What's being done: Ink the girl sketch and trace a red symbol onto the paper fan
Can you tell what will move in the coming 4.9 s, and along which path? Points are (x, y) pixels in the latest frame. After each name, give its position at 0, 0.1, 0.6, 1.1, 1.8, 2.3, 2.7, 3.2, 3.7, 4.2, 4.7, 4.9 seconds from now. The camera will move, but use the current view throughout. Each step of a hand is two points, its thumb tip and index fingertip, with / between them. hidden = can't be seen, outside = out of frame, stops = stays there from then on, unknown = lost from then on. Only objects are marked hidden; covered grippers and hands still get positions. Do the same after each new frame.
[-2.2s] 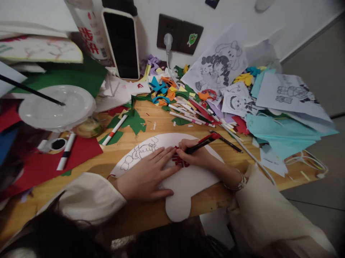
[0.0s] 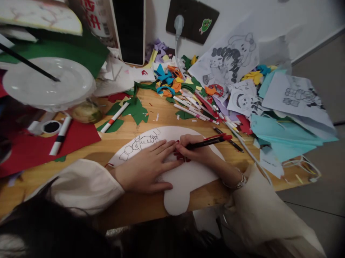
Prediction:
black marker pen with red cap: (205, 143) (205, 144) (204, 147) (208, 135) (203, 135) (203, 137) (203, 137) (202, 139) (201, 139) (203, 136) stops
right hand: (176, 148)/(182, 154) (176, 149)/(182, 154) (175, 151)/(182, 156) (180, 139)/(189, 145) (178, 139)/(187, 145) (176, 141)/(184, 146) (175, 142)/(182, 147) (174, 144)/(181, 149) (174, 147)/(182, 152) (175, 142)/(183, 146) (179, 141)/(187, 147) (179, 141)/(187, 146)

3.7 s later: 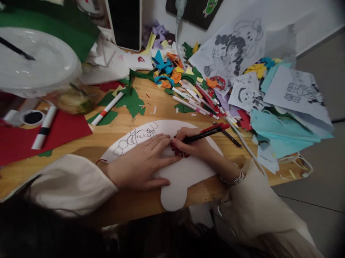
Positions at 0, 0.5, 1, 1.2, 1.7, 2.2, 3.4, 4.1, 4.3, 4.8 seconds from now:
black marker pen with red cap: (202, 134) (203, 131) (204, 133) (205, 132) (204, 133) (208, 130) (203, 131) stops
right hand: (173, 142)/(180, 147) (174, 136)/(182, 141) (178, 136)/(186, 142) (178, 136)/(186, 141) (176, 135)/(185, 142) (178, 131)/(185, 138) (173, 134)/(181, 139) stops

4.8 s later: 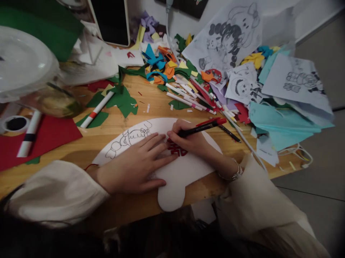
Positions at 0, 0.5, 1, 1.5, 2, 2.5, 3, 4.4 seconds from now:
black marker pen with red cap: (198, 128) (199, 128) (202, 127) (199, 126) (200, 125) (200, 126) (201, 125) (209, 120)
right hand: (169, 133)/(178, 138) (169, 134)/(179, 139) (172, 129)/(182, 136) (170, 131)/(178, 136) (173, 130)/(182, 136) (171, 130)/(181, 136) (173, 126)/(181, 134) (180, 124)/(187, 131)

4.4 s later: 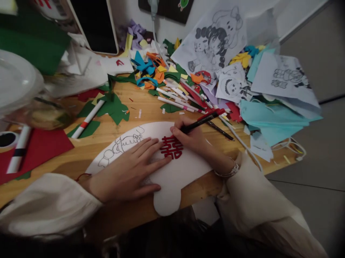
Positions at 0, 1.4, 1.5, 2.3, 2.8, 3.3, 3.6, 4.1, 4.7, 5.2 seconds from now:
black marker pen with red cap: (199, 122) (192, 126) (192, 126) (191, 129) (195, 128) (197, 124) (197, 125) (197, 123) (193, 126) (196, 122)
left hand: (160, 186)/(170, 159) (161, 178)/(172, 151) stops
right hand: (171, 128)/(179, 133) (168, 133)/(176, 137) (168, 133)/(175, 138) (167, 134)/(175, 138) (173, 131)/(181, 137) (174, 130)/(183, 136) (174, 130)/(183, 135) (174, 130)/(182, 135) (168, 136)/(176, 137) (174, 131)/(183, 134)

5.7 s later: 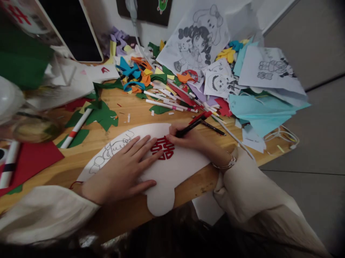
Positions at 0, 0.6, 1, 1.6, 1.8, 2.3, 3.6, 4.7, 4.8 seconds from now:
black marker pen with red cap: (191, 126) (190, 130) (191, 128) (190, 127) (190, 128) (192, 123) (181, 132) (187, 126) (186, 128)
right hand: (167, 137)/(178, 139) (165, 141)/(176, 142) (169, 137)/(179, 140) (170, 137)/(180, 140) (166, 141)/(176, 142) (166, 135)/(177, 138) (158, 143)/(167, 145) (161, 138)/(172, 140) (161, 138)/(170, 140)

